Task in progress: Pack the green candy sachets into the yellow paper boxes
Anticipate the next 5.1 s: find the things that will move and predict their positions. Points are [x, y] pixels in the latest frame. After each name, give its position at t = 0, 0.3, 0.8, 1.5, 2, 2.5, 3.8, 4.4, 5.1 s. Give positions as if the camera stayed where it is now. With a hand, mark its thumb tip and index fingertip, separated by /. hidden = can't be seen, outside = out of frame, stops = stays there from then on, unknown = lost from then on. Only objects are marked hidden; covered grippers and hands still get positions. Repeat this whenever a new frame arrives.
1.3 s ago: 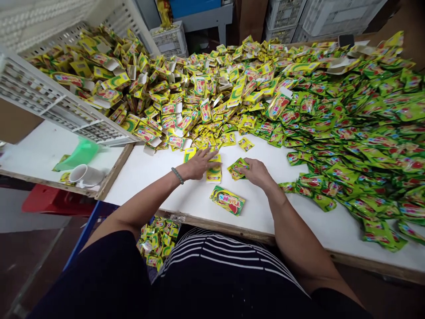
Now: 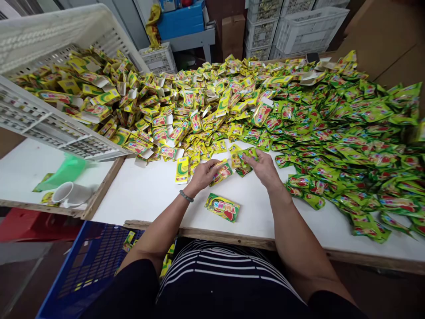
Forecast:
yellow paper candy box: [220, 173] [222, 172] [224, 176] [219, 174] [219, 176] [215, 171] [220, 179] [217, 178] [229, 221]
green candy sachet: [245, 159] [243, 160] [238, 158] [231, 159] hidden hidden hidden hidden hidden
left hand: [222, 166]/[222, 166] [222, 164]/[224, 165] [228, 171]/[226, 167] [220, 166]/[220, 164] [223, 171]/[220, 166] [217, 163]/[213, 158] [220, 169]/[221, 164] [218, 167]/[218, 162] [224, 167]/[222, 170]
right hand: [243, 155]/[244, 155] [240, 156]/[241, 157] [233, 157]/[237, 159] [232, 158]/[234, 159] [227, 164]/[229, 167] [224, 163]/[224, 160] [227, 169]/[226, 168] [221, 168]/[219, 165] [240, 169]/[245, 168]

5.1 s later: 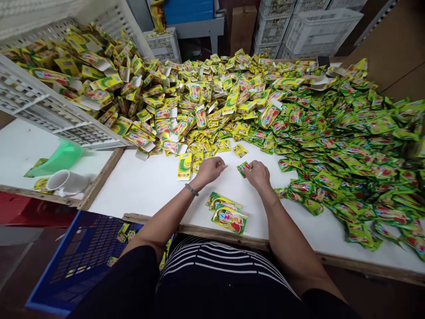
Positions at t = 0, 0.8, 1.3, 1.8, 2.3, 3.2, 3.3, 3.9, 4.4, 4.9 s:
yellow paper candy box: [185, 166] [185, 166] [185, 166] [190, 169] [218, 163] [229, 170] [230, 171] [225, 173] stops
green candy sachet: [244, 168] [244, 162] [232, 167] [235, 166] [238, 163] [245, 158] [242, 159] hidden hidden hidden
small yellow packet: [240, 151] [239, 159] [227, 165] [231, 164] [235, 162] [242, 157] [240, 158] hidden hidden hidden
left hand: [229, 167]/[226, 169] [240, 163]/[234, 159] [229, 166]/[222, 164] [184, 173]/[192, 161] [217, 166]/[215, 163] [236, 172]/[233, 165] [236, 172]/[234, 165] [233, 169]/[231, 163] [224, 158]/[221, 151] [230, 166]/[225, 155]
right hand: [243, 169]/[248, 168] [242, 159]/[250, 154] [231, 166]/[232, 164] [235, 165]/[234, 164] unknown

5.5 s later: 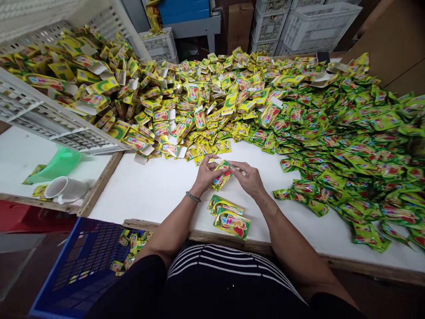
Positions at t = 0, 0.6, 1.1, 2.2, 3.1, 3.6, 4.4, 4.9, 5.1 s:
yellow paper candy box: [222, 175] [226, 177] [220, 177] [227, 172] [237, 218] [229, 217] stops
green candy sachet: hidden hidden hidden hidden hidden [236, 165] [227, 167] [228, 171] [240, 166]
small yellow packet: [212, 183] [212, 183] [212, 183] [212, 183] [212, 183] [216, 177] [223, 166] [225, 170] [236, 165]
left hand: [229, 170]/[218, 160] [231, 172]/[229, 164] [223, 165]/[221, 158] [230, 164]/[231, 159] [243, 235]/[255, 206] [218, 179]/[213, 174] [223, 159]/[221, 165] [225, 170]/[224, 167] [173, 155]/[178, 146]
right hand: [231, 168]/[227, 163] [233, 169]/[232, 167] [227, 171]/[224, 163] [218, 186]/[230, 151] [275, 165]/[288, 161] [237, 169]/[234, 169] [228, 165]/[237, 168] [224, 173]/[225, 171] [234, 167]/[238, 170]

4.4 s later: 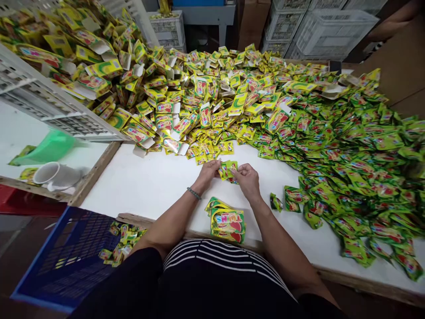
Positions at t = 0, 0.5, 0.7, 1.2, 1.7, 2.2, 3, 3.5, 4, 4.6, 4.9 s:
yellow paper candy box: [175, 145] [175, 145] [176, 148] [198, 159] [223, 178] [226, 178] [225, 178] [222, 176] [224, 179] [225, 181] [221, 177]
green candy sachet: [229, 169] [229, 173] [241, 169] [237, 168] [240, 170] [239, 168] hidden hidden hidden hidden hidden
small yellow packet: [226, 168] [226, 172] [237, 168] [233, 167] [238, 169] [238, 167] hidden hidden hidden hidden hidden
left hand: [226, 161]/[223, 166] [227, 172]/[226, 168] [174, 151]/[179, 141] [201, 166]/[196, 160] [230, 175]/[228, 172] [233, 179]/[231, 171] [231, 174]/[228, 167] [228, 169]/[224, 158] [229, 172]/[220, 162] [229, 173]/[223, 164] [223, 166]/[218, 160]
right hand: [230, 168]/[239, 171] [225, 175]/[226, 173] [236, 170]/[239, 173] [235, 168]/[235, 167] [238, 171]/[234, 170] [239, 168]/[237, 168] [233, 168]/[228, 172] [231, 168]/[227, 167] [232, 170]/[229, 168] stops

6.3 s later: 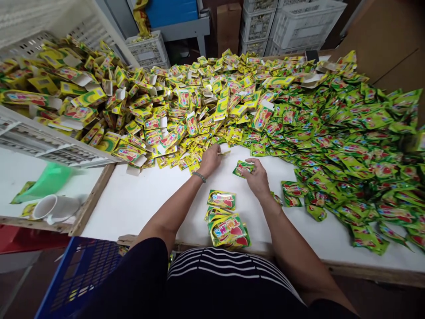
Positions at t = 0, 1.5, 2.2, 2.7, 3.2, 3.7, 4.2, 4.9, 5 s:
yellow paper candy box: [167, 142] [178, 144] [235, 173] [225, 186] [221, 186] [220, 182] [216, 180] [220, 186] [222, 186]
green candy sachet: [243, 168] [236, 173] [262, 164] [242, 173] [234, 172] [229, 168] hidden hidden hidden
left hand: [223, 157]/[221, 153] [193, 146]/[184, 140] [236, 177]/[234, 167] [231, 187]/[228, 178] [232, 186]/[230, 176] [230, 180]/[226, 171] [224, 170]/[217, 159] [227, 177]/[219, 167] [228, 178]/[222, 168]
right hand: [239, 169]/[244, 164] [230, 174]/[233, 174] [257, 162]/[260, 159] [237, 173]/[238, 172] [233, 170]/[234, 168] [233, 169]/[231, 169] [229, 172]/[229, 166] [229, 173]/[227, 172] [231, 172]/[228, 171]

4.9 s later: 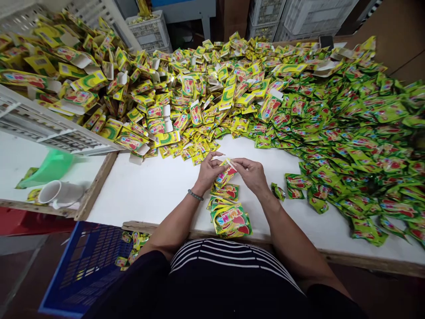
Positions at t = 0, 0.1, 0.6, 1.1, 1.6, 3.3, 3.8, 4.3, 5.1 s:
yellow paper candy box: [235, 230] [235, 230] [235, 230] [235, 230] [235, 230] [147, 248] hidden hidden hidden
yellow paper candy box: [229, 218] [229, 218] [229, 218] [229, 218] [229, 218] [139, 235] hidden hidden hidden
yellow paper candy box: [226, 191] [226, 191] [226, 191] [226, 191] [226, 191] [106, 249] hidden hidden hidden
yellow paper candy box: [225, 174] [226, 174] [226, 173] [223, 174] [227, 188] [118, 219] hidden hidden hidden
left hand: [231, 166]/[222, 157] [232, 167]/[225, 158] [228, 164]/[227, 158] [228, 164]/[225, 155] [238, 181]/[233, 170] [118, 207]/[123, 201] unknown
right hand: [232, 163]/[230, 162] [234, 162]/[231, 161] [235, 164]/[231, 165] [230, 167]/[225, 158] [251, 159]/[244, 154] [127, 249]/[141, 221] [125, 228]/[132, 220] [186, 151]/[187, 150] [204, 153]/[205, 139]

